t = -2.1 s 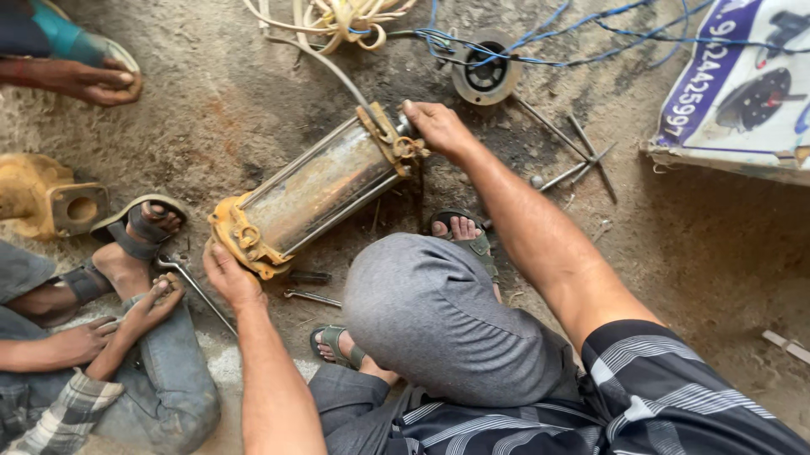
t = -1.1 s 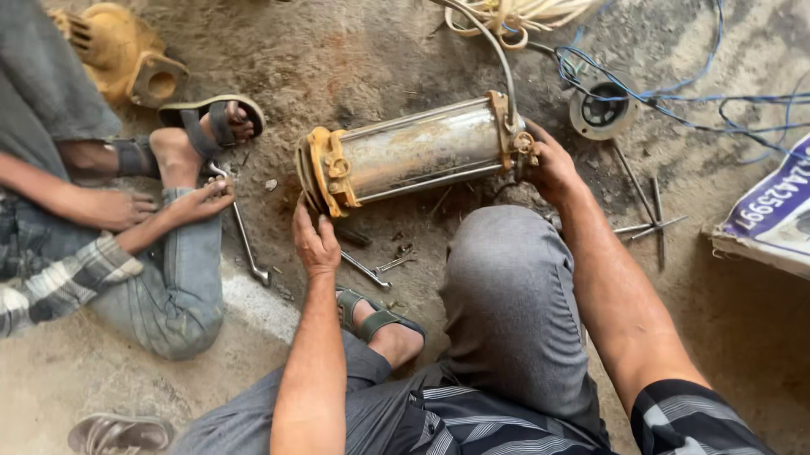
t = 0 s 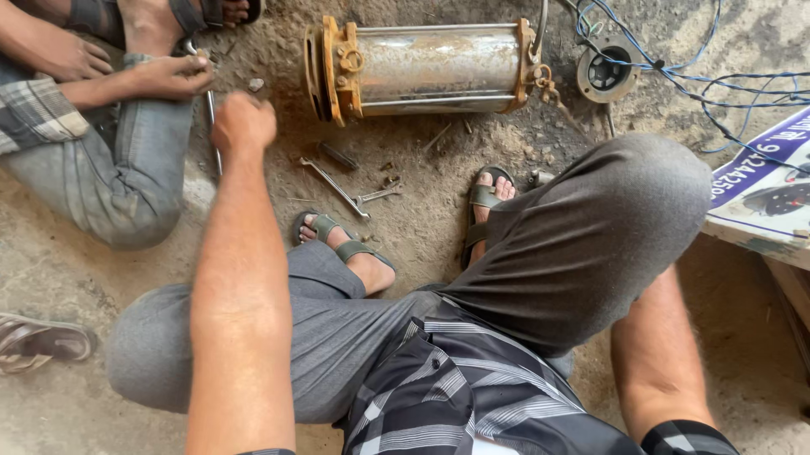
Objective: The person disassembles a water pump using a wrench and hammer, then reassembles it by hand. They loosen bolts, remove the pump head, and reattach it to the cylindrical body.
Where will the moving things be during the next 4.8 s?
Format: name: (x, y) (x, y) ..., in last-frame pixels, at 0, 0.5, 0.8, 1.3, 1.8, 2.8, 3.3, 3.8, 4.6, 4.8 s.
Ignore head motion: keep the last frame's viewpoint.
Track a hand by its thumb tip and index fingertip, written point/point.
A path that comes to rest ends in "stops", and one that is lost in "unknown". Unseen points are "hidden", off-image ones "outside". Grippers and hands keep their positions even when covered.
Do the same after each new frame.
steel cylindrical pump body with yellow ends: (424, 71) (424, 71) (424, 71) (424, 71) (424, 71) (431, 69) (434, 49) (429, 38) (428, 45) (428, 55)
small rusty bent metal bracket: hidden hidden hidden hidden hidden hidden hidden hidden (412, 192) (426, 203)
left hand: (269, 100)/(260, 105) (348, 174)/(334, 164) (193, 50)/(156, 28) (302, 82)/(297, 29) (320, 73)/(269, 28) (346, 63)/(300, 22) (344, 5)/outside outside outside (342, 3)/outside
right hand: (627, 157)/(614, 147) (511, 194)/(501, 191) (494, 199)/(487, 196) (525, 219)/(521, 220) outside (546, 19)/(534, 39) (547, 7)/(540, 35) (506, 99)/(503, 105) (418, 192)/(441, 192) (433, 214)/(447, 219)

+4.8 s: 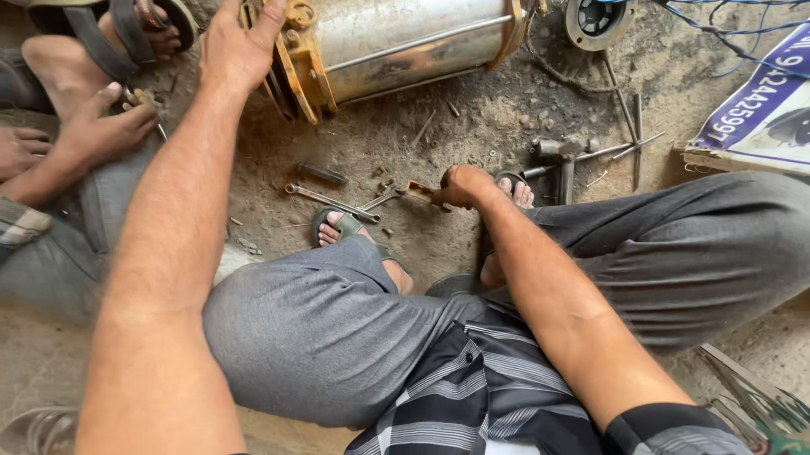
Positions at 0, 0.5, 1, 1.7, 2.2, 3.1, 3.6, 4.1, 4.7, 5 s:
steel cylindrical pump body with yellow ends: (395, 42) (409, 67) (395, 59) (394, 55) (397, 50) (396, 49) (402, 51) (400, 51) (401, 55) (401, 57)
yellow cast pump head with square flange: hidden hidden hidden hidden hidden hidden (93, 30) outside (229, 110) (229, 120)
left hand: (285, 8)/outside (325, 95)/(261, 48) (307, 110)/(262, 67) (188, 79)/(207, 64) (305, 101)/(288, 81) (239, 117)/(232, 118) outside outside (225, 108)/(140, 83) (218, 129)/(187, 113)
right hand: (435, 204)/(450, 204) (422, 127)/(443, 116) (390, 118)/(374, 27) (397, 108)/(375, 19) (401, 117)/(377, 23) (396, 115)/(374, 21) (394, 116)/(374, 23) (391, 117)/(373, 24) (388, 118)/(372, 26) (388, 119)/(370, 31)

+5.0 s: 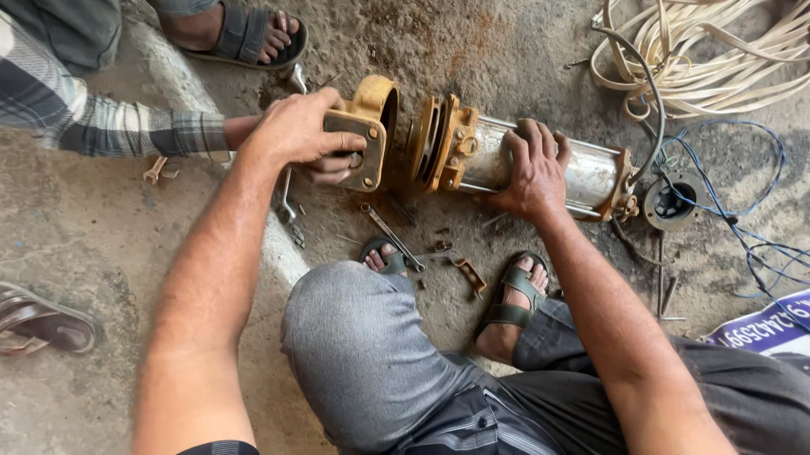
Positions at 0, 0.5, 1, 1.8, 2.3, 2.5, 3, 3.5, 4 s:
yellow cast pump head with square flange: (358, 136) (347, 131) (363, 142) (377, 152) (395, 148) (395, 145) (408, 143) stops
left hand: (360, 142)/(338, 117) (328, 145)/(314, 119) (351, 154)/(345, 119) (363, 154)/(358, 135) (382, 152)/(375, 137) (382, 147)/(376, 130) (392, 143)/(390, 125) (390, 143)/(389, 125) (394, 132)/(390, 117)
right hand: (482, 201)/(509, 134) (479, 204)/(506, 133) (476, 203)/(505, 130) (473, 203)/(500, 133) (471, 208)/(496, 135) stops

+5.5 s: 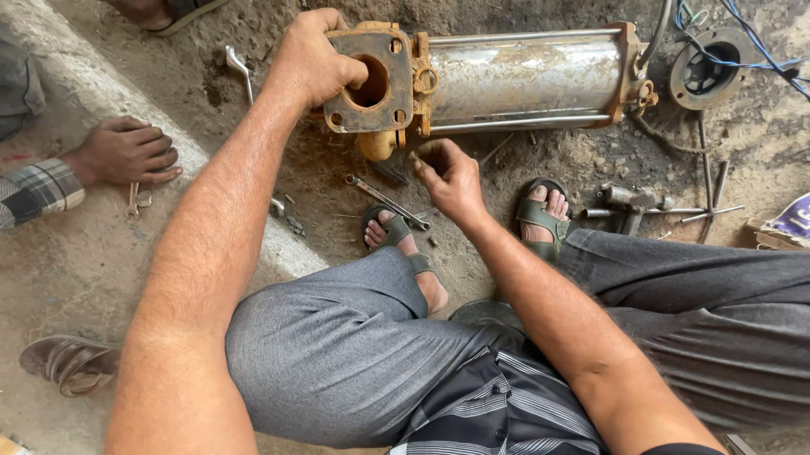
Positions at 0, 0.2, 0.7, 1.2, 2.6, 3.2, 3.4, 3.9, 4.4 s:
small metal bolt: (414, 155) (411, 143) (415, 144) (421, 133) hidden hidden hidden hidden hidden
left hand: (356, 80)/(341, 53) (356, 80)/(342, 54) (356, 82)/(344, 56) (354, 81)/(346, 55) (361, 67)/(362, 42) stops
right hand: (420, 164)/(421, 154) (414, 152)/(415, 140) (418, 146)/(425, 138) (417, 131)/(427, 139) (413, 148)/(411, 134) stops

